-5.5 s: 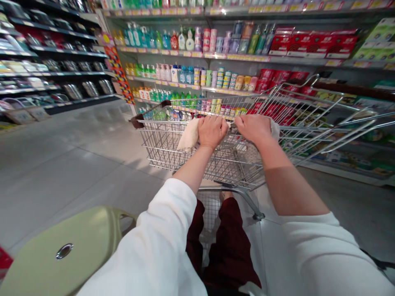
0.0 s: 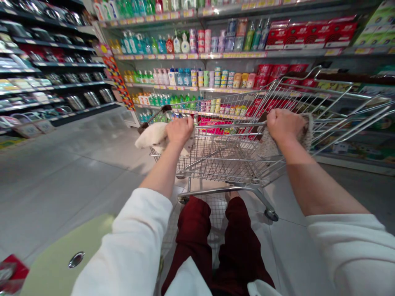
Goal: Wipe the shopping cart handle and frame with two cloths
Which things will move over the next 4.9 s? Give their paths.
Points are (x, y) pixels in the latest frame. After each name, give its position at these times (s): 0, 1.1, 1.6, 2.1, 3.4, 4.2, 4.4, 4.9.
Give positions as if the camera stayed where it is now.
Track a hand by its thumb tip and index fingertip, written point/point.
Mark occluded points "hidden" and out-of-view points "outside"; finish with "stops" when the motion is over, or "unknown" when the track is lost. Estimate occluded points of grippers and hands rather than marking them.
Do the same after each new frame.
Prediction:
cream spotted cloth: (157, 136) (147, 138) (147, 137) (191, 137) (142, 138) stops
grey cloth: (285, 137) (269, 142) (268, 141) (250, 138) (271, 142) stops
left hand: (188, 117)/(187, 125) (172, 122)/(172, 129) (171, 119)/(173, 127) (219, 117)/(219, 124) (165, 123)/(166, 132) (169, 121)/(166, 133) (168, 121)/(165, 133) (166, 124)/(167, 132)
right hand: (274, 113)/(272, 117) (262, 122)/(259, 122) (263, 119)/(258, 121) (231, 119)/(229, 123) (260, 123)/(258, 123) stops

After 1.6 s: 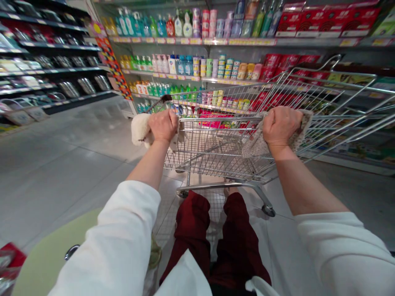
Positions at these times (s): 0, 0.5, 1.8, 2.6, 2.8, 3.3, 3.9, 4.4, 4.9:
cream spotted cloth: (144, 129) (192, 131) (139, 129) stops
grey cloth: (275, 137) (256, 133) (278, 138) stops
left hand: (171, 110)/(173, 119) (224, 109)/(223, 117) (165, 114)/(166, 124) (169, 112)/(165, 125) (168, 112)/(165, 125) (166, 115)/(167, 124) (165, 113)/(166, 124) stops
right hand: (271, 114)/(266, 115) (237, 112)/(234, 117) (268, 117)/(265, 118) stops

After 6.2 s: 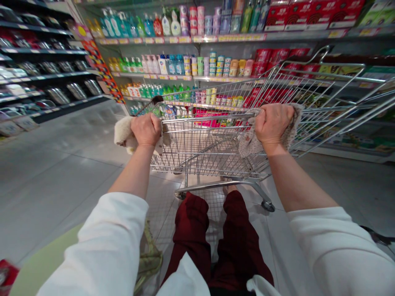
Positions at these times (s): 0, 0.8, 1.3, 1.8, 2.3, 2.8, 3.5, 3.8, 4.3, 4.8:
cream spotted cloth: (128, 132) (171, 132) (170, 132) (153, 133) (127, 136) (174, 133) (175, 133) (155, 133) (128, 135) (193, 128)
grey cloth: (268, 134) (234, 133) (235, 131) (264, 130) (343, 130) (342, 122) (342, 123) (345, 123) (339, 124) (338, 123)
left hand: (153, 116)/(157, 125) (202, 113)/(200, 122) (200, 115)/(199, 124) (179, 119)/(179, 127) (152, 120)/(154, 130) (202, 114)/(201, 124) (207, 117)/(205, 126) (184, 120)/(182, 128) (158, 115)/(160, 126) (232, 112)/(224, 119)
right hand: (260, 112)/(258, 112) (209, 117)/(209, 122) (208, 119)/(208, 123) (239, 119)/(236, 120) (305, 114)/(307, 116) (312, 106)/(309, 114) (313, 107)/(310, 115) (312, 109)/(310, 117) (310, 107)/(312, 113) (308, 107)/(309, 113)

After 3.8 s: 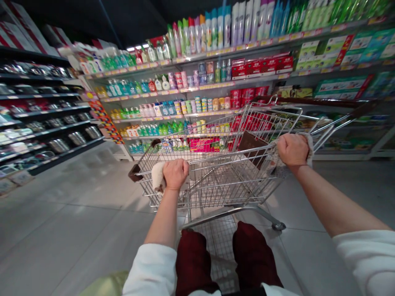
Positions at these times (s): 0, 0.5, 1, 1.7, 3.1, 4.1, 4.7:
cream spotted cloth: (160, 177) (137, 183) (192, 167) (135, 181) (154, 179) (174, 172) (141, 180)
grey cloth: (307, 148) (303, 150) (302, 149) (299, 148) (295, 148) (230, 160) (265, 158)
left hand: (183, 161)/(183, 168) (162, 161)/(163, 168) (222, 151)/(216, 154) (159, 161)/(157, 169) (179, 155)/(178, 164) (199, 152)/(199, 158) (162, 162)/(164, 169)
right hand: (281, 139)/(282, 145) (279, 138)/(281, 143) (278, 138)/(280, 143) (277, 138)/(279, 142) (273, 137)/(274, 142) (205, 153)/(208, 156) (257, 144)/(256, 144)

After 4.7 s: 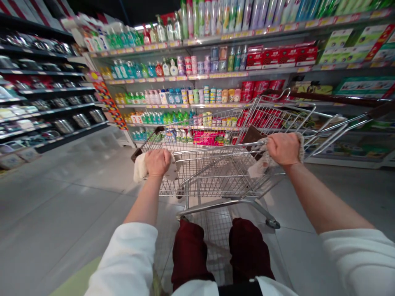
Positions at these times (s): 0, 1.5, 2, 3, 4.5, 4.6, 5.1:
cream spotted cloth: (143, 167) (165, 163) (134, 167) (184, 159) (182, 159) (180, 160) (148, 165)
grey cloth: (275, 155) (246, 158) (299, 151) (240, 150) (233, 151) (233, 150) (263, 148)
left hand: (166, 151)/(167, 158) (188, 147)/(188, 153) (155, 153)/(156, 160) (207, 143)/(206, 148) (203, 142)/(203, 149) (203, 142)/(202, 149) (168, 150)/(169, 157)
right hand: (268, 141)/(267, 141) (232, 143)/(232, 144) (279, 138)/(277, 137) (216, 142)/(217, 146) (209, 142)/(210, 147) (209, 143)/(210, 146) (254, 138)/(253, 138)

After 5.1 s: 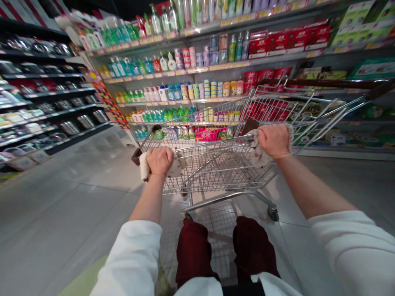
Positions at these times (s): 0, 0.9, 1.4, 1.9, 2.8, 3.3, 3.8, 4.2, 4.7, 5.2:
cream spotted cloth: (147, 165) (137, 166) (138, 165) (140, 166) (140, 167) (146, 166) (216, 148) (200, 147) (201, 145) (203, 144)
grey cloth: (269, 144) (302, 134) (301, 136) (299, 138) (293, 137) (258, 164) (245, 164) (241, 163) (250, 168) (259, 168)
left hand: (168, 149)/(169, 156) (156, 152)/(158, 158) (157, 151)/(158, 157) (158, 149)/(159, 157) (160, 150)/(160, 156) (154, 144)/(156, 155) (255, 128)/(242, 137) (239, 132)/(225, 140) (235, 131)/(226, 140) (235, 132)/(224, 140)
right hand: (259, 133)/(258, 133) (278, 128)/(276, 128) (278, 126)/(275, 126) (278, 127)/(273, 124) (272, 135)/(274, 124) (247, 168)/(248, 163) (229, 165)/(227, 163) (233, 167)/(231, 161) (236, 168)/(235, 168) (248, 168)/(252, 160)

